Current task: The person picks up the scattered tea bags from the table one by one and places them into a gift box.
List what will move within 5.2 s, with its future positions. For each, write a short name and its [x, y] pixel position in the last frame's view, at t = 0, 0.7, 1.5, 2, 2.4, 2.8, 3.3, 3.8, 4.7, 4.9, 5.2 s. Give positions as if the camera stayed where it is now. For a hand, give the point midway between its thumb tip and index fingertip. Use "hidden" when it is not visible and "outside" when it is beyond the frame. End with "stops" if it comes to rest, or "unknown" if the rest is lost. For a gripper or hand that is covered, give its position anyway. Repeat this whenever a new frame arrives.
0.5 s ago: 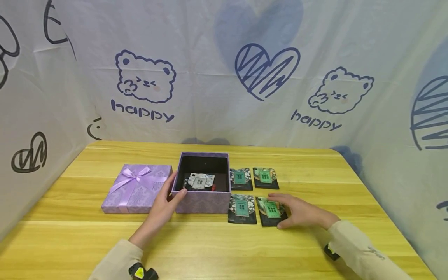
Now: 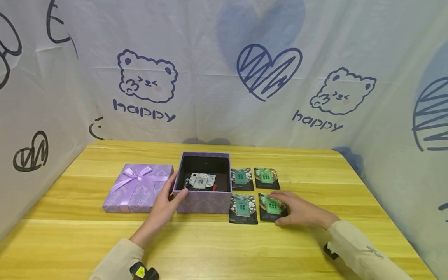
tea bag with light green label: [273, 208] [268, 200] [262, 190] [259, 183] [256, 176] [252, 171] [241, 164] [231, 167] [210, 173] [207, 176] [206, 178]
right hand: [267, 204] [262, 197] [258, 188] [255, 181] [251, 174] [248, 169] [238, 164] [228, 166] [208, 172] [206, 173] [204, 175]

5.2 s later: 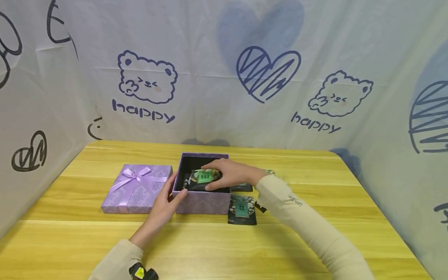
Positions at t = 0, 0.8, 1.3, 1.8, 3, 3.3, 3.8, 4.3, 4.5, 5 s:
right hand: [203, 176] [209, 170] [225, 159] [242, 160] [259, 175] stops

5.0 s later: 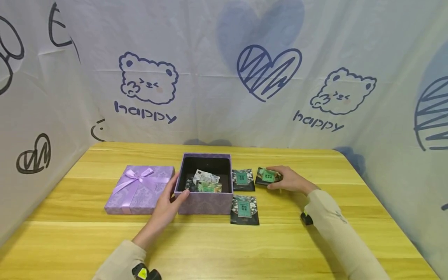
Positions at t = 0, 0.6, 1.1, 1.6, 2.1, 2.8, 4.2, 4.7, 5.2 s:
tea bag with light green label: [268, 177] [267, 174] [263, 174] [257, 171] [251, 168] [237, 168] [209, 173] [206, 174] [203, 175]
right hand: [264, 175] [262, 174] [259, 172] [253, 171] [247, 169] [234, 168] [207, 172] unknown

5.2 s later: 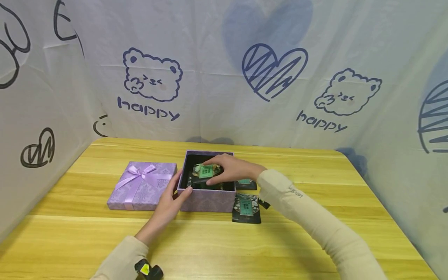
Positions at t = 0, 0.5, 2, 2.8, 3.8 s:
tea bag with light green label: [206, 173] [206, 184] stops
right hand: [204, 172] [206, 172] [235, 174] [246, 199] [246, 206]

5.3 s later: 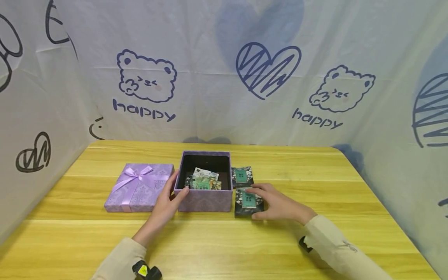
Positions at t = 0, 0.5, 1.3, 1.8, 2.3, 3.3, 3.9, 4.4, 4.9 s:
tea bag with teal label: [249, 201] [249, 194] [250, 181] [245, 172] [236, 167] [212, 166] [204, 169] [202, 169] [205, 178]

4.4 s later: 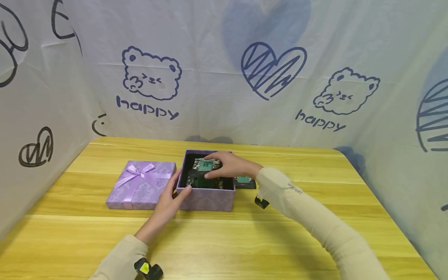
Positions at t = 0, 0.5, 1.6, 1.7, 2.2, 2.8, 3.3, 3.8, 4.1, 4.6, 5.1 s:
tea bag with teal label: [205, 168] [208, 177] stops
right hand: [204, 166] [205, 165] [230, 153] [232, 155] [240, 167] [244, 176] [245, 177] [243, 177] [244, 177] [247, 177] [250, 179]

